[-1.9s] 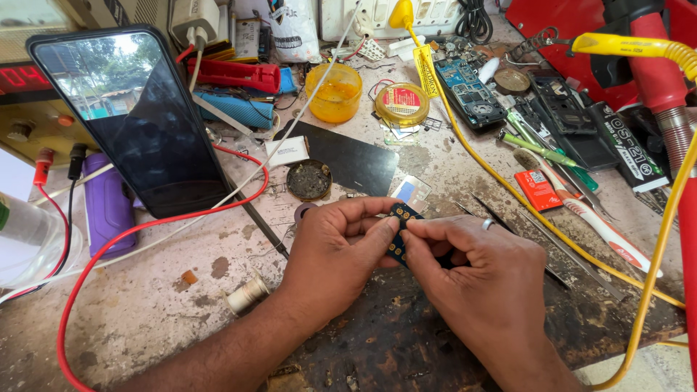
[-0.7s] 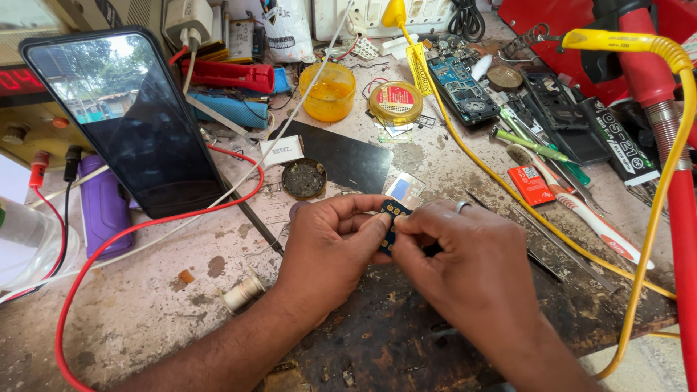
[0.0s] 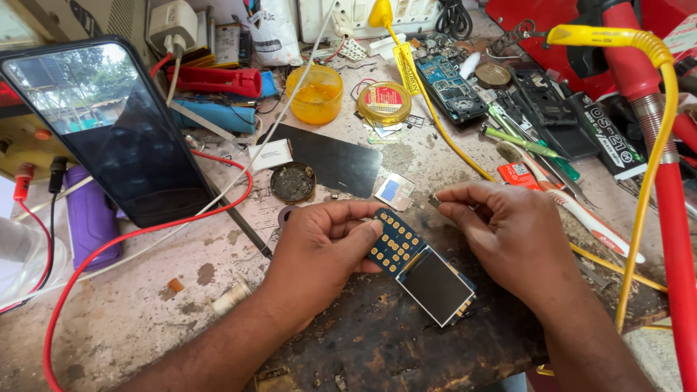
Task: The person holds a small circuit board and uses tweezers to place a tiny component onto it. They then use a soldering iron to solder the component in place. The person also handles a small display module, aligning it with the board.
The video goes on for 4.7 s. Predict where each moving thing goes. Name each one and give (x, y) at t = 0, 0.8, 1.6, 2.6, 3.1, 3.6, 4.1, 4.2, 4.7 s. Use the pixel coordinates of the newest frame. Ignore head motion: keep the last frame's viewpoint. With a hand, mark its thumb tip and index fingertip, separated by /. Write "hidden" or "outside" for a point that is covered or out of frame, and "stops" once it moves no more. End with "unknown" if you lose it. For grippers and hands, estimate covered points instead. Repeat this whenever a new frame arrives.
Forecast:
blue phone circuit board with display: (419, 267) (371, 286) (416, 224) (456, 153) (405, 230) (401, 238) stops
left hand: (379, 226)/(389, 216) (368, 224)/(382, 222) (385, 255)/(420, 218) (431, 167)/(464, 146) (395, 306)/(432, 277) (414, 242)/(422, 224) (398, 261)/(397, 263) (397, 272)/(391, 267) (416, 289)/(404, 236)
right hand: (451, 213)/(447, 197) (444, 259)/(442, 226) (472, 216)/(471, 217) (487, 205)/(486, 207) (487, 206)/(483, 209) (431, 248)/(435, 240) (437, 270)/(436, 242) (434, 288)/(440, 218) (424, 257)/(420, 243)

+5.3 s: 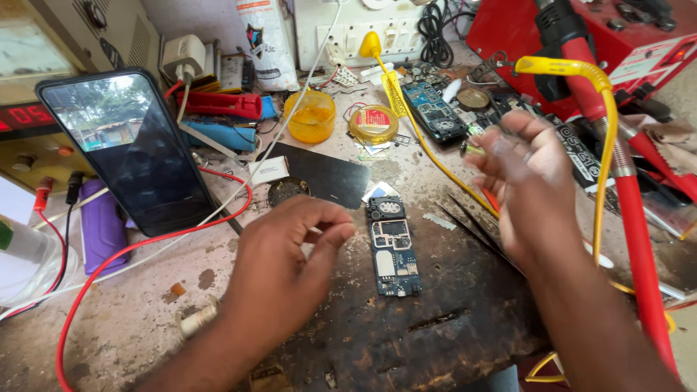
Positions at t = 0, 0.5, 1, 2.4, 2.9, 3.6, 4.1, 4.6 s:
yellow soldering iron: (541, 65) (549, 45) (403, 142) (517, 258) (511, 265) (511, 265) (509, 265) (503, 260)
left hand: (349, 228)/(347, 226) (284, 207)/(280, 205) (276, 206)/(271, 203) (329, 278)/(327, 277) stops
right hand: (490, 138)/(504, 124) (538, 49)/(547, 47) (389, 141)/(394, 142) (532, 246)/(525, 257) (522, 253)/(522, 262) (527, 251)/(526, 263) (525, 250)/(525, 263) (516, 241)/(518, 260)

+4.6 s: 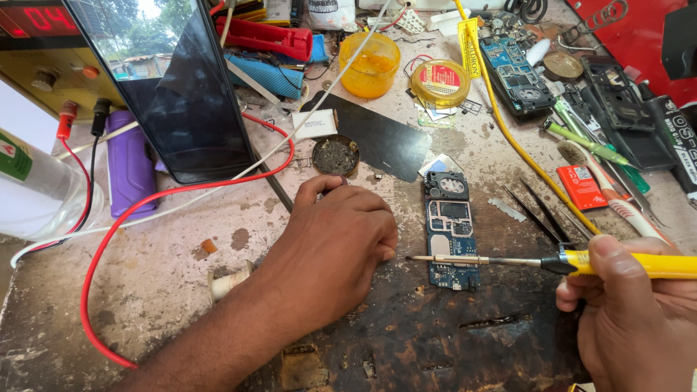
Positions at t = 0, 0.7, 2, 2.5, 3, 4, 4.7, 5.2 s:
yellow soldering iron: (594, 264) (596, 268) (597, 270) (598, 271) (599, 273) (690, 240) (564, 253) outside
left hand: (382, 250)/(380, 253) (384, 260)/(378, 256) (381, 251)/(389, 256) (377, 255)/(387, 261) (377, 254)/(387, 260) (420, 257)/(424, 247) (439, 281)/(436, 273) (409, 246)/(404, 235)
right hand: (610, 243)/(605, 264) (611, 248)/(603, 265) (613, 248)/(605, 265) (620, 253)/(610, 272) (612, 255)/(604, 267) outside/(652, 287) (506, 269)/(547, 262) outside

